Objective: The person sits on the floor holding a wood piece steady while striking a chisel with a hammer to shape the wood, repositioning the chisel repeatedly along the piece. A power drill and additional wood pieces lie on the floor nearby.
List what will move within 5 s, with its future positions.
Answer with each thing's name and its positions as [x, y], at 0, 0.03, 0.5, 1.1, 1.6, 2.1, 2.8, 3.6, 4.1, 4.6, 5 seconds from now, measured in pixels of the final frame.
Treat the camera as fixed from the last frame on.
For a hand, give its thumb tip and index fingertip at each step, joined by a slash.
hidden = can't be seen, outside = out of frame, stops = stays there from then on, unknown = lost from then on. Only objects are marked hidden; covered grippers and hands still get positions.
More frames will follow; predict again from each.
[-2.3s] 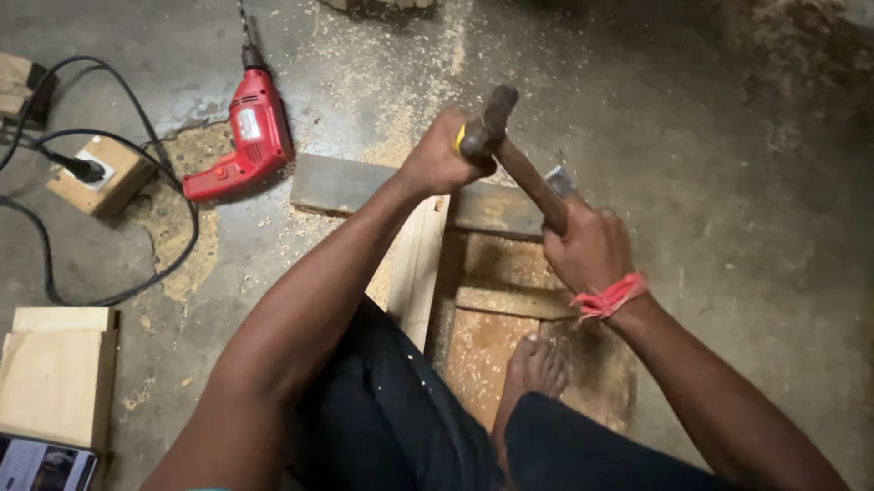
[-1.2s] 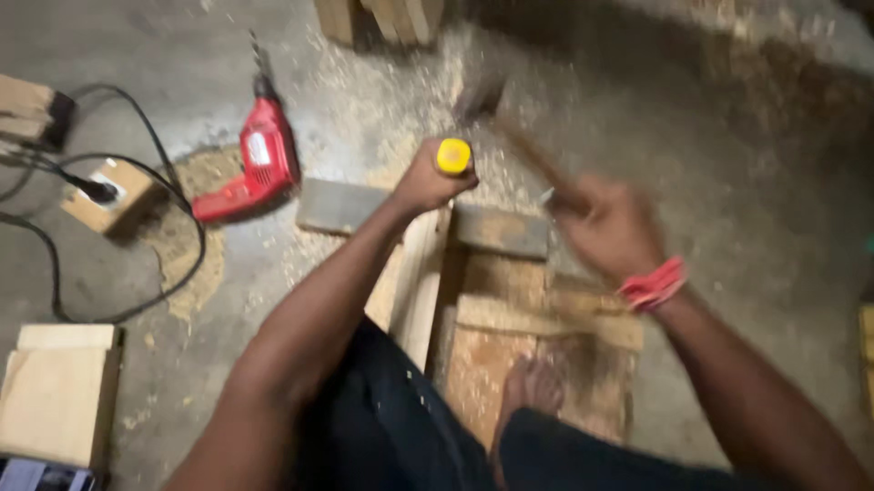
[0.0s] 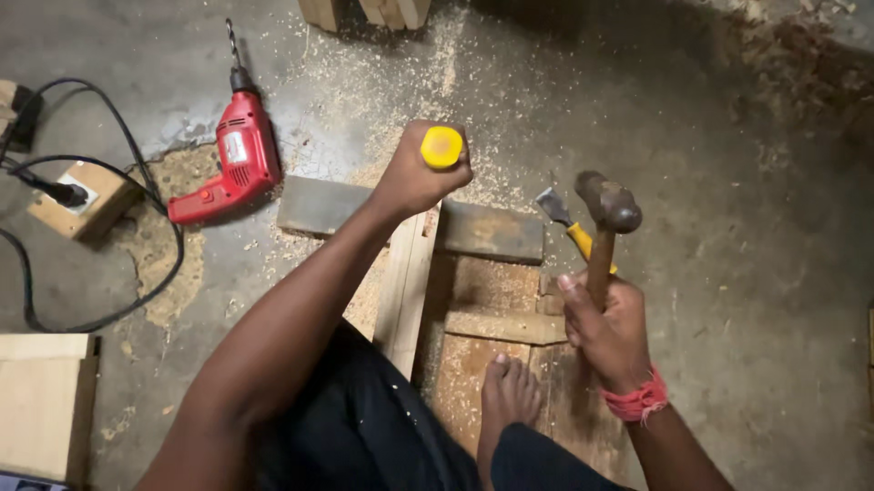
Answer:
wooden-handled hammer: [601, 262] [596, 256] [647, 167] outside [711, 93] [684, 140] [686, 351] [796, 279] [802, 174] outside outside
narrow yellow-handled chisel: [440, 155] [439, 148] [475, 87] [596, 80] [587, 88] [605, 118] [618, 180] [596, 228] [609, 287] [651, 226] [659, 231]
left hand: [475, 163]/[464, 162] [473, 161]/[461, 160] [495, 99]/[480, 96] [621, 99]/[606, 95] [611, 104]/[603, 100] [634, 137]/[630, 136] [641, 140]/[623, 126] [622, 238]/[609, 233] [651, 274]/[636, 259] [690, 239]/[675, 241] [719, 208]/[701, 209]
right hand: [567, 279]/[571, 298] [564, 275]/[568, 298] [601, 181]/[601, 215] [786, 53]/[781, 68] [697, 105]/[705, 112] [709, 168]/[721, 153] [672, 361]/[672, 368] [772, 304]/[773, 313] [810, 243]/[817, 252] outside outside

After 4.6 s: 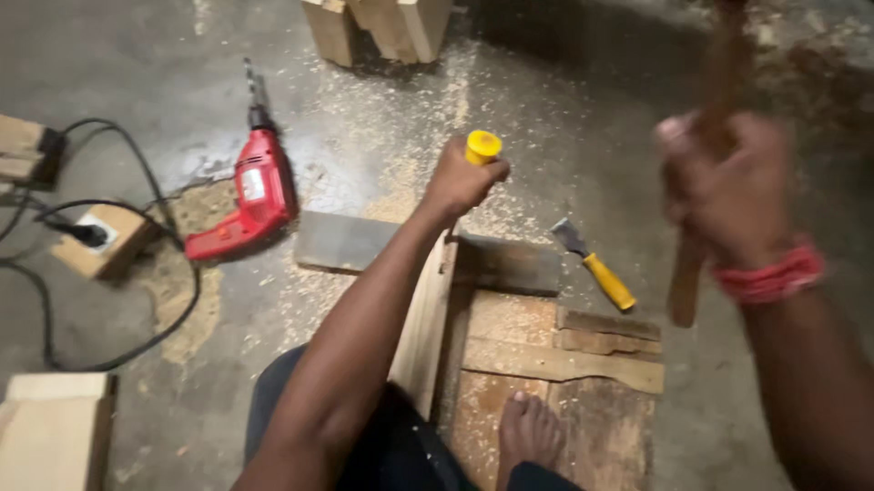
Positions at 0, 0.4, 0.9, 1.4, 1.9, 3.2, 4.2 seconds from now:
wooden-handled hammer: [717, 109] [680, 102] [587, 100] [685, 88] [660, 120] [614, 245] [604, 267]
narrow yellow-handled chisel: [475, 161] [481, 164] [503, 140] [500, 234] [473, 142] [470, 163] [469, 112]
left hand: [510, 170]/[500, 173] [526, 138]/[515, 142] [536, 137]/[522, 137] [540, 224]/[522, 212] [504, 128]/[493, 143] [516, 130]/[505, 139] [501, 129]/[487, 134]
right hand: [667, 129]/[676, 154] [649, 105]/[661, 129] [587, 132]/[601, 129] [647, 101]/[663, 119] [627, 133]/[643, 149] [585, 246]/[602, 263] [575, 273]/[585, 284]

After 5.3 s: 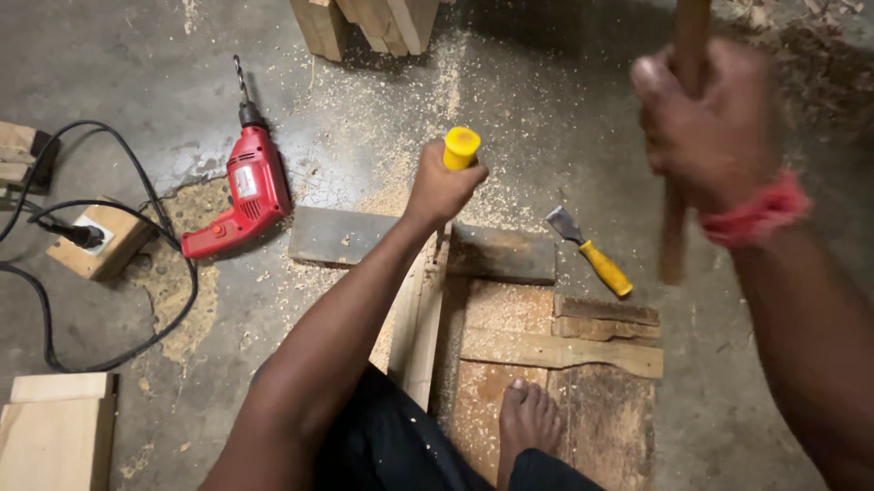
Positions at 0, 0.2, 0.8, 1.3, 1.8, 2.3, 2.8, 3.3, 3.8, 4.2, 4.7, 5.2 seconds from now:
wooden-handled hammer: [690, 61] [533, 149] [583, 89] [640, 20] [565, 240] [561, 354] [559, 349] [544, 342] [583, 400] [583, 400] [583, 400] [544, 339]
narrow yellow-handled chisel: [456, 164] [452, 156] [452, 159] [454, 161] [467, 214] [464, 178] [464, 155] [500, 133] [354, 200] [359, 218] [367, 244] [367, 244]
wide yellow-handled chisel: [589, 251] [589, 251] [589, 251] [589, 251] [589, 251] [589, 251] [589, 251] [589, 251] [589, 251] [594, 250] [569, 313] [406, 190]
left hand: [487, 164]/[477, 168] [484, 144]/[477, 153] [484, 146]/[471, 153] [486, 150]/[478, 165] [492, 201]/[478, 208] [499, 137]/[484, 151] [497, 135]/[489, 154] [521, 135]/[498, 152] [383, 206]/[354, 205] [408, 181]/[376, 156] [554, 351]/[580, 282] [451, 182]/[425, 176]
right hand: [640, 83]/[650, 104] [543, 169]/[541, 152] [573, 66]/[585, 66] [596, 40]/[595, 45] [545, 255]/[547, 252] [537, 356]/[542, 367] [534, 375]/[539, 384] [542, 362]/[555, 354] [420, 322]/[414, 249] [590, 267]/[608, 246] [584, 278]/[553, 279] [537, 342]/[550, 328]

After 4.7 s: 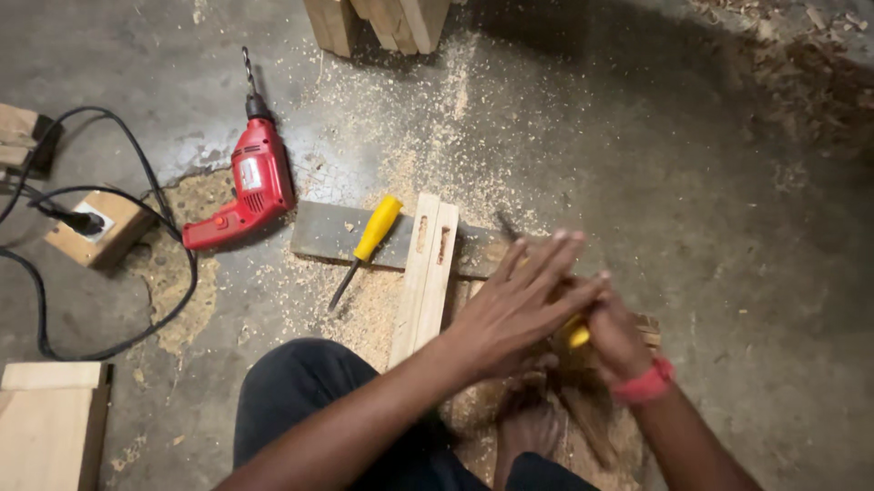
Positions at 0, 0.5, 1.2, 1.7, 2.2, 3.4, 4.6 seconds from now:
wooden-handled hammer: [580, 409] [540, 341] [538, 340] [535, 338] [536, 335] [526, 211] [515, 206]
wide yellow-handled chisel: [567, 316] [409, 187] [437, 207] [436, 208] [444, 208] [449, 200] [462, 200]
left hand: [551, 353]/[579, 285] [455, 182]/[429, 175] [468, 215]/[459, 213] [468, 216]/[457, 216] [472, 217]/[464, 216] [479, 217]/[470, 207] [487, 219]/[479, 211]
right hand: [582, 282]/[551, 282] [533, 344]/[547, 331] [529, 347]/[542, 334] [527, 346]/[539, 335] [530, 344]/[538, 331] [536, 238]/[547, 228] [535, 246]/[549, 238]

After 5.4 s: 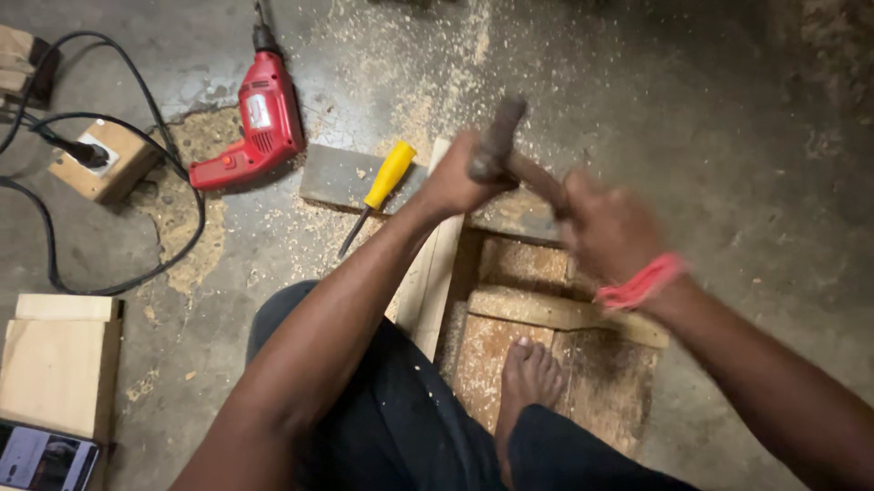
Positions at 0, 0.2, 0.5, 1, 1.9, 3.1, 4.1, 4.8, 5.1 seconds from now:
wooden-handled hammer: [539, 183] [579, 152] [542, 191] [561, 237] [548, 308] [560, 168] [554, 180] [799, 110] [541, 207]
wide yellow-handled chisel: [481, 169] [491, 162] [488, 171] [482, 209] [462, 135] [482, 165] [482, 175] [486, 171] [480, 187]
left hand: [516, 183]/[509, 176] [513, 187]/[503, 178] [514, 182]/[500, 182] [509, 214]/[492, 206] [495, 150]/[486, 160] [506, 174]/[500, 175] [506, 192]/[493, 188] [506, 191]/[487, 184] [503, 198]/[495, 192]
right hand: [567, 207]/[578, 204] [584, 198]/[601, 192] [560, 212]/[573, 200] [559, 255]/[571, 251] [536, 315]/[547, 322] [561, 199]/[582, 207] [546, 213]/[565, 213] [686, 150]/[676, 176] [547, 226]/[562, 217]

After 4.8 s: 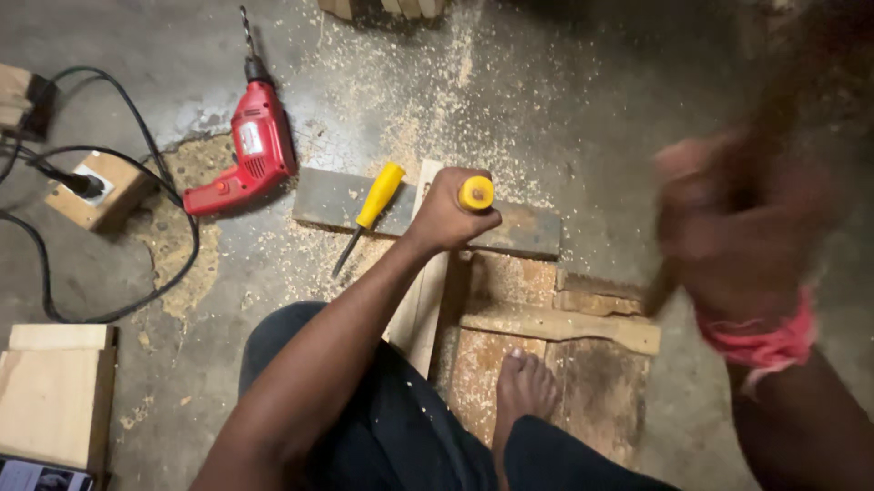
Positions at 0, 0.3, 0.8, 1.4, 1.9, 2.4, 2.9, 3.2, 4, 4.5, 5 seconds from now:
wooden-handled hammer: [758, 143] [528, 230] [542, 232] [555, 292] [558, 287] [552, 264] [510, 188] [501, 192] [734, 128] [561, 173] [536, 310]
wide yellow-handled chisel: [474, 196] [469, 212] [471, 201] [443, 167] [449, 164] [453, 170] [456, 177] [452, 183] [465, 181] [467, 182] [451, 83]
left hand: [495, 215]/[476, 209] [491, 222]/[484, 216] [492, 212]/[481, 207] [479, 169]/[461, 177] [480, 176]/[462, 182] [483, 182]/[467, 186] [482, 186]/[484, 170] [484, 186]/[478, 183] [487, 199]/[474, 194] [487, 204]/[482, 192] [482, 97]/[471, 94]
right hand: [658, 180]/[652, 203] [535, 248]/[549, 240] [546, 260]/[564, 260] [539, 310]/[545, 306] [538, 305]/[544, 307] [535, 285]/[545, 293] [524, 216]/[544, 218] [517, 209]/[529, 201] [577, 186]/[582, 185] [546, 203]/[558, 210] [531, 325]/[536, 326]

